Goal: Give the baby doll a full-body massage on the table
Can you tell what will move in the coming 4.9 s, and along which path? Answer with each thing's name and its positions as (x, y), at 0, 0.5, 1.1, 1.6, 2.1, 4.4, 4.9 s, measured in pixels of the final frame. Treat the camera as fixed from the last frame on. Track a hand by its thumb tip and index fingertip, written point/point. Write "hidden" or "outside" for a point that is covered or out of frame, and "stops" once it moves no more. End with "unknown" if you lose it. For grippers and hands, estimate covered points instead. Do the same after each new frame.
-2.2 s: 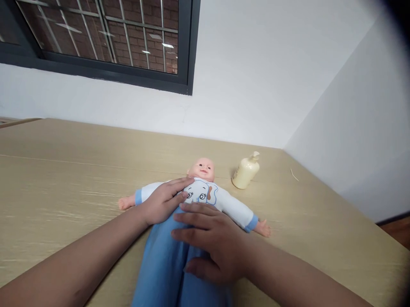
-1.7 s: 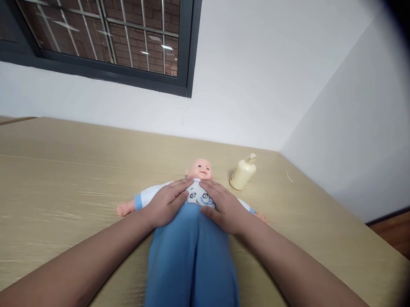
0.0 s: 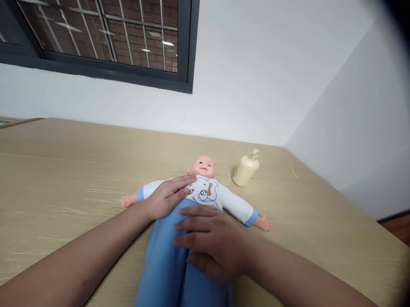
baby doll in white top and blue pants: (186, 211) (195, 212) (195, 208) (195, 206) stops
left hand: (189, 190)/(197, 178) (188, 186)/(195, 177) (169, 194)/(175, 180) (144, 194)/(135, 195) (137, 187)/(138, 191) (136, 189)/(139, 186) unknown
right hand: (188, 258)/(176, 243) (212, 191)/(207, 181) (224, 194)/(222, 189) (249, 211)/(255, 208) (258, 198)/(252, 196) (259, 193)/(252, 194) (255, 198)/(260, 200)

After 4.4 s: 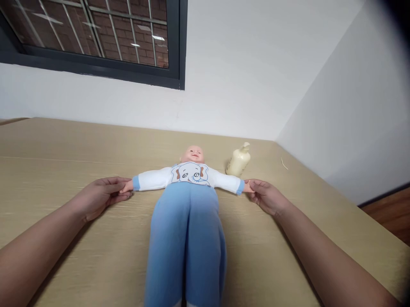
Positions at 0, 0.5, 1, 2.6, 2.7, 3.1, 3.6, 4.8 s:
right hand: (250, 183)/(244, 185) (246, 188)/(250, 190) (249, 183)/(244, 185) (246, 184)/(249, 187) (247, 181)/(247, 186) (248, 189)/(246, 186) (245, 184)/(248, 189) (244, 185)/(246, 184)

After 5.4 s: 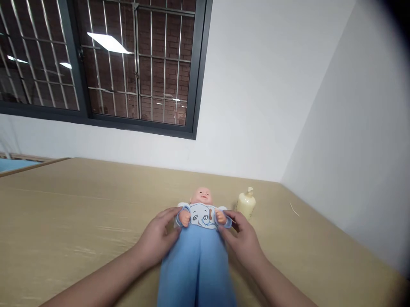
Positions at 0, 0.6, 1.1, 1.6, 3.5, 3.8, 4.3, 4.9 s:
baby doll in white top and blue pants: (199, 237) (198, 238) (195, 234) (198, 250) (200, 260) (199, 260) (200, 246) (200, 258)
left hand: (179, 226)/(186, 209) (175, 221)/(174, 205) (163, 214)/(165, 209) (183, 226)/(179, 209) (176, 237)/(182, 221) (176, 236)/(185, 220) (176, 217)/(174, 209) (179, 229)/(179, 219)
right hand: (221, 225)/(222, 213) (227, 227)/(233, 208) (235, 219)/(233, 216) (224, 229)/(225, 215) (220, 238)/(215, 217) (219, 241)/(216, 216) (232, 222)/(231, 214) (224, 235)/(224, 215)

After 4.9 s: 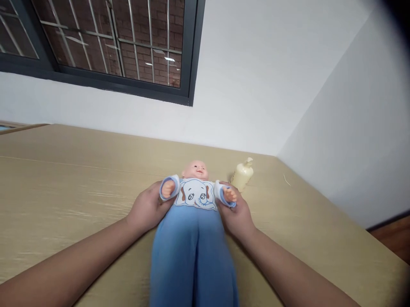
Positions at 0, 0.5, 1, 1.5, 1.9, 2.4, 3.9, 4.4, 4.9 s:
baby doll in white top and blue pants: (195, 220) (191, 222) (192, 214) (191, 211) (189, 217) (189, 216) (189, 218) (189, 219) (188, 205)
left hand: (174, 195)/(174, 187) (172, 200)/(182, 187) (171, 190)/(167, 181) (167, 184)/(164, 180) (171, 194)/(176, 180) (171, 193)/(175, 183) (171, 195)/(175, 183) (169, 198)/(179, 184) (162, 185)/(162, 180)
right hand: (219, 201)/(221, 184) (220, 214)/(206, 193) unknown

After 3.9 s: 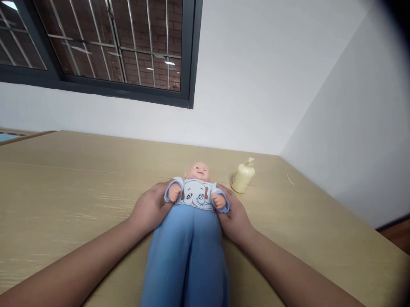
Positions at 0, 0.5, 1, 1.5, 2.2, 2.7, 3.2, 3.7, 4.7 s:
baby doll in white top and blue pants: (192, 219) (192, 220) (191, 207) (193, 210) (192, 218) (192, 211) (196, 208) (201, 209) (204, 214)
left hand: (174, 196)/(177, 185) (172, 199)/(181, 185) (164, 187)/(165, 182) (172, 187)/(169, 184) (173, 199)/(181, 185) (169, 185)/(167, 188) (172, 188)/(171, 207) (173, 218)/(190, 206) (182, 237)/(195, 220)
right hand: (218, 205)/(217, 185) (219, 209)/(211, 188) (228, 193)/(226, 188) unknown

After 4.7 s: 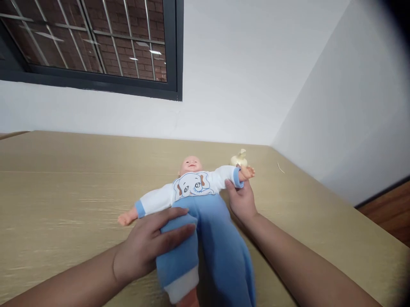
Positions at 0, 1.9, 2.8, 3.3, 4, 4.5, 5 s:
left hand: (176, 234)/(189, 216) (182, 246)/(197, 229) (184, 242)/(197, 222) (189, 256)/(205, 240) (183, 238)/(188, 210) (183, 226)/(198, 217) (180, 245)/(197, 219)
right hand: (227, 181)/(236, 167) (223, 184)/(226, 174) (222, 187)/(224, 171) (228, 183)/(225, 181) (224, 189)/(225, 173) (222, 197)/(204, 185) (226, 183)/(227, 175)

